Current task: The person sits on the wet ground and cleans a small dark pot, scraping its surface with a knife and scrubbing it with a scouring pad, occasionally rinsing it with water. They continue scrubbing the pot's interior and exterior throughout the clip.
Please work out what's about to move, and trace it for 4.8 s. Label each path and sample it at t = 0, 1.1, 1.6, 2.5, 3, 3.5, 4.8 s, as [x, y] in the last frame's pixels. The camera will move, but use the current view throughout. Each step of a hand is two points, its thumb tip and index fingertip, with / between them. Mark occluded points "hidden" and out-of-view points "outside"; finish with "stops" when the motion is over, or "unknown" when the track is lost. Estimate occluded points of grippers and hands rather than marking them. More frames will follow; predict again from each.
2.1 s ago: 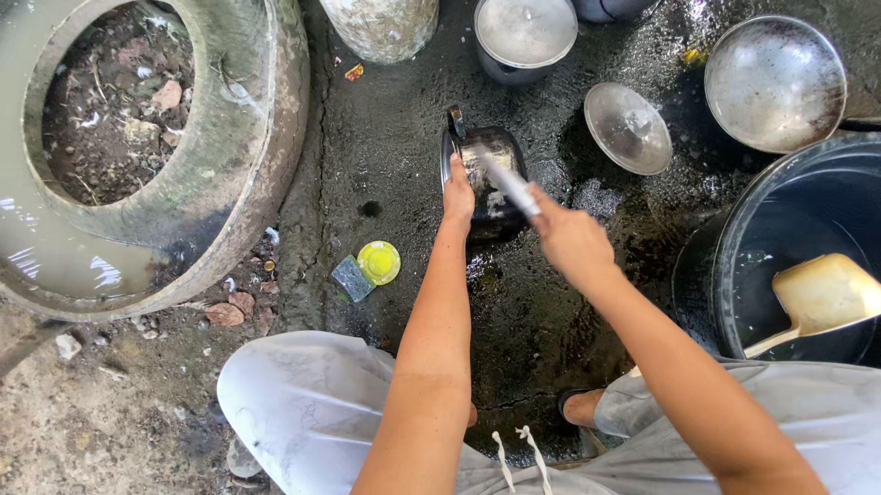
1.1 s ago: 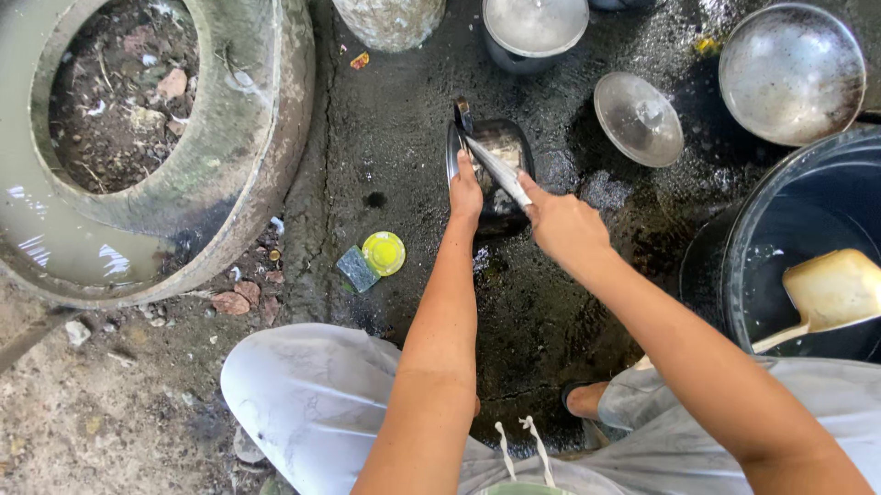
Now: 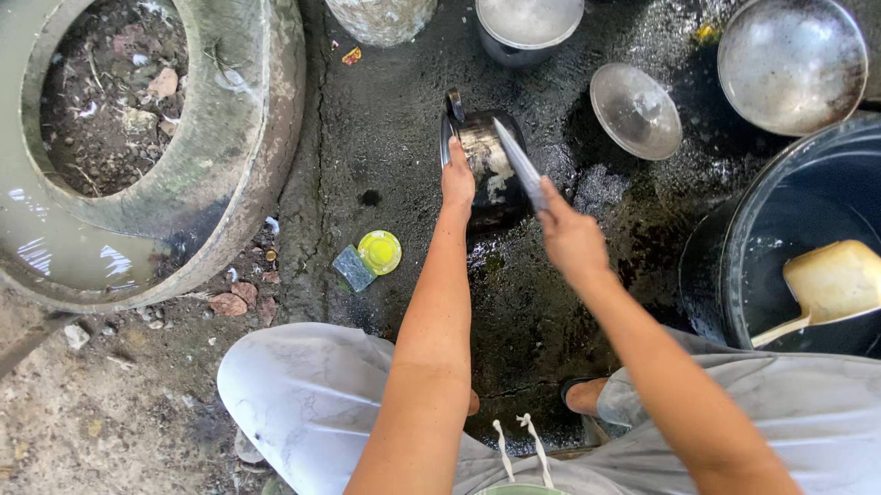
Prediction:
small blackened metal pot: [489, 168] [473, 169] [459, 165] [467, 169] [473, 161] [473, 150] [437, 207]
steel kitchen knife: [520, 162] [458, 139] [454, 116] [491, 111] [469, 138] [505, 105] [399, 180]
left hand: [453, 134]/[469, 157] [430, 134]/[456, 152] [419, 134]/[448, 157] [430, 147]/[451, 167] [433, 143]/[457, 162] [433, 114]/[458, 135] [410, 209]/[440, 221]
right hand: [544, 218]/[546, 187] [488, 192]/[496, 152] [477, 179]/[478, 142] [493, 170]/[504, 136] [503, 184]/[509, 151] [511, 174]/[521, 137] [450, 223]/[453, 190]

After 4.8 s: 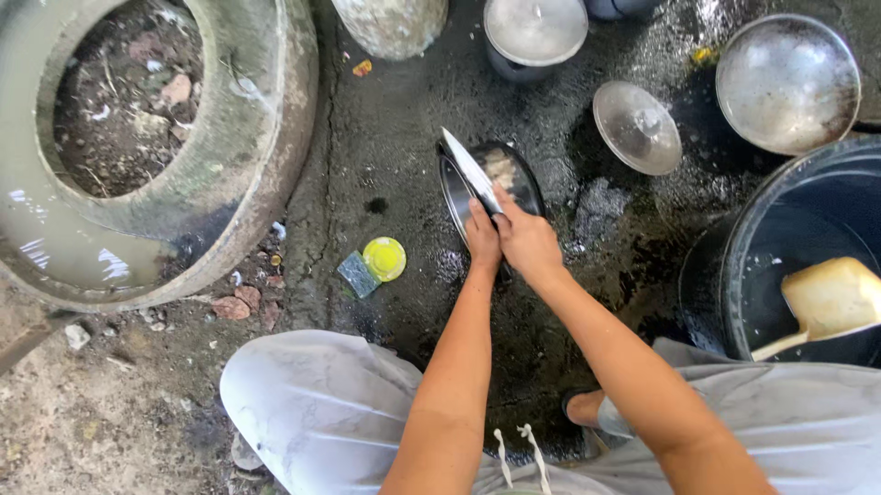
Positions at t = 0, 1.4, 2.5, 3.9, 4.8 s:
small blackened metal pot: [496, 195] [496, 206] [494, 186] [555, 174] [538, 165]
steel kitchen knife: [471, 169] [491, 175] [518, 124] [579, 109] [550, 88]
left hand: [474, 196]/[495, 209] [473, 201]/[493, 220] [469, 173]/[484, 188] [531, 133]/[533, 153] [510, 126]/[516, 154]
right hand: [515, 206]/[517, 178] [516, 214]/[522, 180] [517, 178]/[526, 148] [594, 132]/[609, 149] [566, 118]/[584, 129]

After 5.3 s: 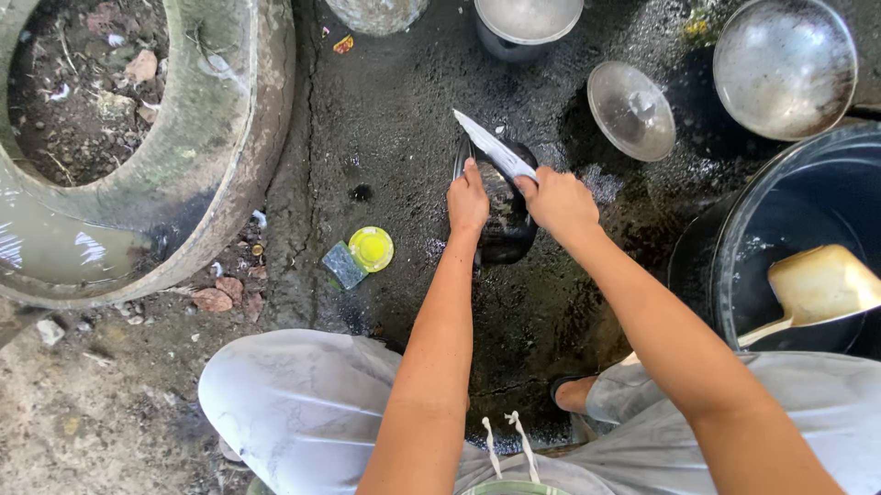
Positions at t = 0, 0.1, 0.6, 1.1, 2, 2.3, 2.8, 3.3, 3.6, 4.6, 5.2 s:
small blackened metal pot: [500, 203] [499, 203] [500, 198] [495, 199] [517, 182] [520, 198] [523, 228] [528, 240] [539, 234] [556, 223] [620, 227]
steel kitchen knife: [496, 147] [511, 130] [510, 129] [505, 128] [540, 112] [516, 149] [537, 165] [543, 193] [553, 185] [575, 177] [664, 189]
left hand: [471, 159]/[481, 183] [471, 162]/[480, 189] [470, 160]/[481, 187] [464, 157]/[478, 184] [482, 133]/[498, 160] [484, 154]/[503, 178] [491, 192]/[508, 216] [488, 198]/[505, 217] [501, 194]/[519, 217] [593, 278]/[547, 245] [670, 256]/[627, 217]
right hand: [522, 171]/[544, 174] [526, 167]/[545, 171] [526, 162]/[549, 169] [519, 162]/[543, 171] [552, 154]/[570, 166] [547, 184]/[566, 193] [552, 210]/[570, 220] [567, 232]/[589, 240] [580, 224]/[600, 232] [592, 218]/[604, 227] [666, 248]/[687, 213]

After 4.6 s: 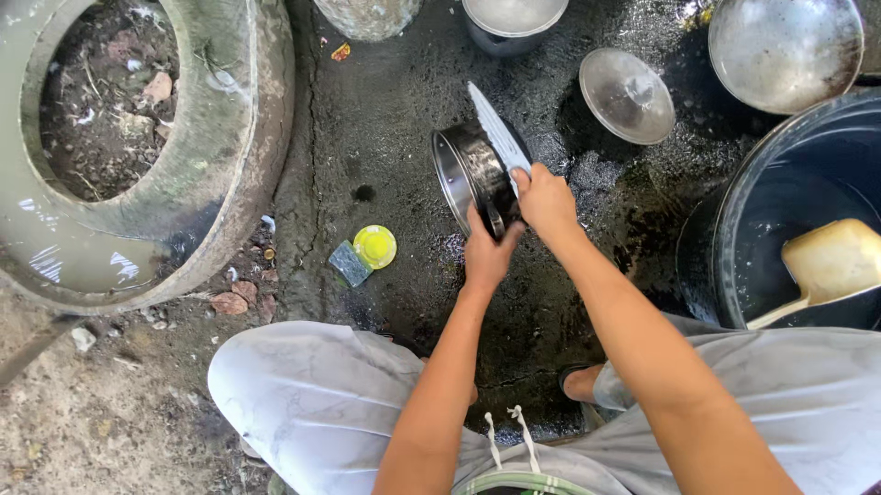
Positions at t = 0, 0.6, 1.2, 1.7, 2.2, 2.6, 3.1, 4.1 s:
small blackened metal pot: [483, 177] [537, 174] [600, 140] [592, 150] [602, 164] [568, 147] [535, 158] [532, 168]
steel kitchen knife: [500, 133] [579, 135] [665, 98] [651, 132] [677, 146] [654, 203] [591, 116] [591, 99]
left hand: [519, 227]/[479, 201] [583, 197]/[548, 166] [641, 159]/[615, 152] [633, 169]/[616, 159] [648, 185]/[630, 173] [540, 95]/[549, 103] [523, 95]/[518, 109] [535, 105]/[525, 120]
right hand: [518, 171]/[534, 181] [587, 193]/[603, 157] [656, 162]/[676, 123] [647, 192]/[665, 157] [671, 199]/[695, 164] [644, 226]/[668, 205] [598, 168]/[608, 181] [589, 163]/[604, 172]

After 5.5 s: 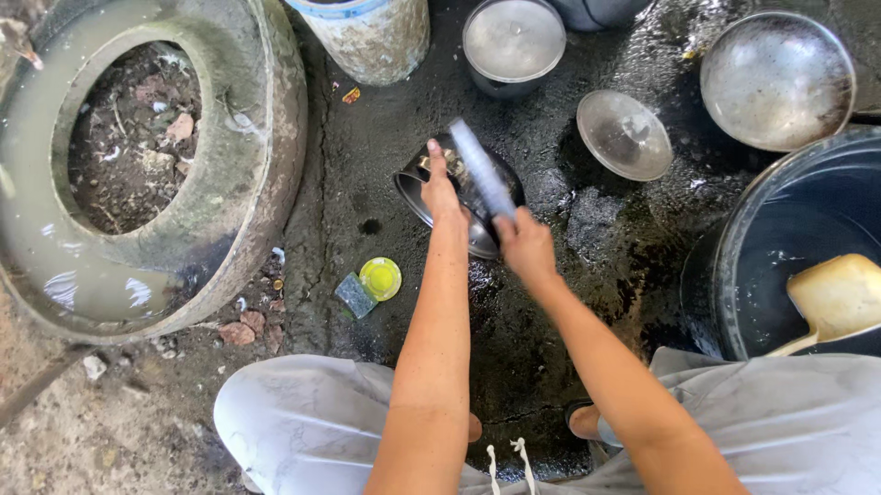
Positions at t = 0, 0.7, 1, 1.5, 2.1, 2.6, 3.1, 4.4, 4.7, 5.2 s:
small blackened metal pot: [461, 195] [444, 194] [471, 209] [489, 187] [514, 187] [495, 185] [511, 183] [575, 171] [553, 177] [573, 181]
steel kitchen knife: [482, 168] [495, 145] [478, 183] [536, 158] [573, 157] [542, 161] [572, 168] [552, 159] stops
cream plastic water dipper: [836, 296] [836, 296] [836, 296] [836, 296] [836, 296] [836, 296] [836, 296] [862, 264] [796, 254] [870, 93]
left hand: [434, 145]/[452, 157] [423, 148]/[435, 160] [470, 164]/[477, 172] [522, 177]/[497, 166] [553, 178]/[525, 170] [533, 166]/[514, 165] [539, 162]/[518, 153] [570, 153]/[556, 149] [563, 153]/[543, 152] [581, 149]/[564, 136]
right hand: [503, 212]/[515, 217] [502, 191]/[515, 203] [505, 216]/[522, 218] [546, 196]/[557, 207] [562, 200]/[570, 215] [533, 210]/[541, 223] [566, 192]/[573, 195] [867, 247]/[855, 247] [823, 263]/[812, 254] [819, 172]/[800, 154]

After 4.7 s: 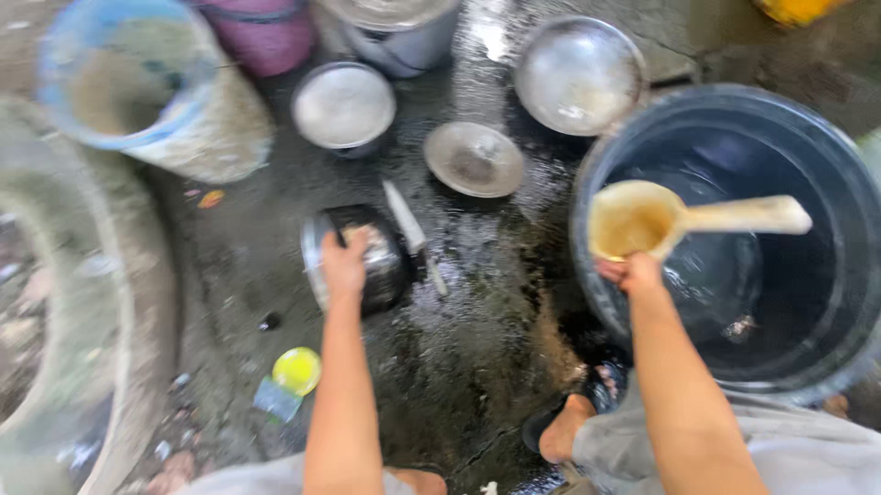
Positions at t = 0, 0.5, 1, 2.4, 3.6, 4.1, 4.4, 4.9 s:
small blackened metal pot: [358, 258] [357, 266] [375, 255] [326, 251] [286, 251] [292, 258] [317, 275] [317, 275]
cream plastic water dipper: [636, 221] [599, 109] [342, 83] [635, 208] [606, 240] stops
round yellow dish soap tub: [296, 370] [296, 370] [296, 370] [296, 370] [315, 344] [289, 258] [328, 222] [333, 218]
left hand: [365, 229]/[352, 231] [357, 235]/[346, 222] [355, 187]/[357, 190] [321, 278]/[310, 259] [292, 381]/[244, 347] [267, 303]/[192, 278] [311, 259]/[236, 237] [310, 249]/[250, 224]
right hand: [625, 244]/[619, 237] [550, 196]/[538, 180] [335, 127]/[322, 126] [565, 147]/[547, 153] [299, 259]/[282, 241] [294, 251]/[282, 226] [290, 218]/[277, 193] [307, 230]/[288, 216]

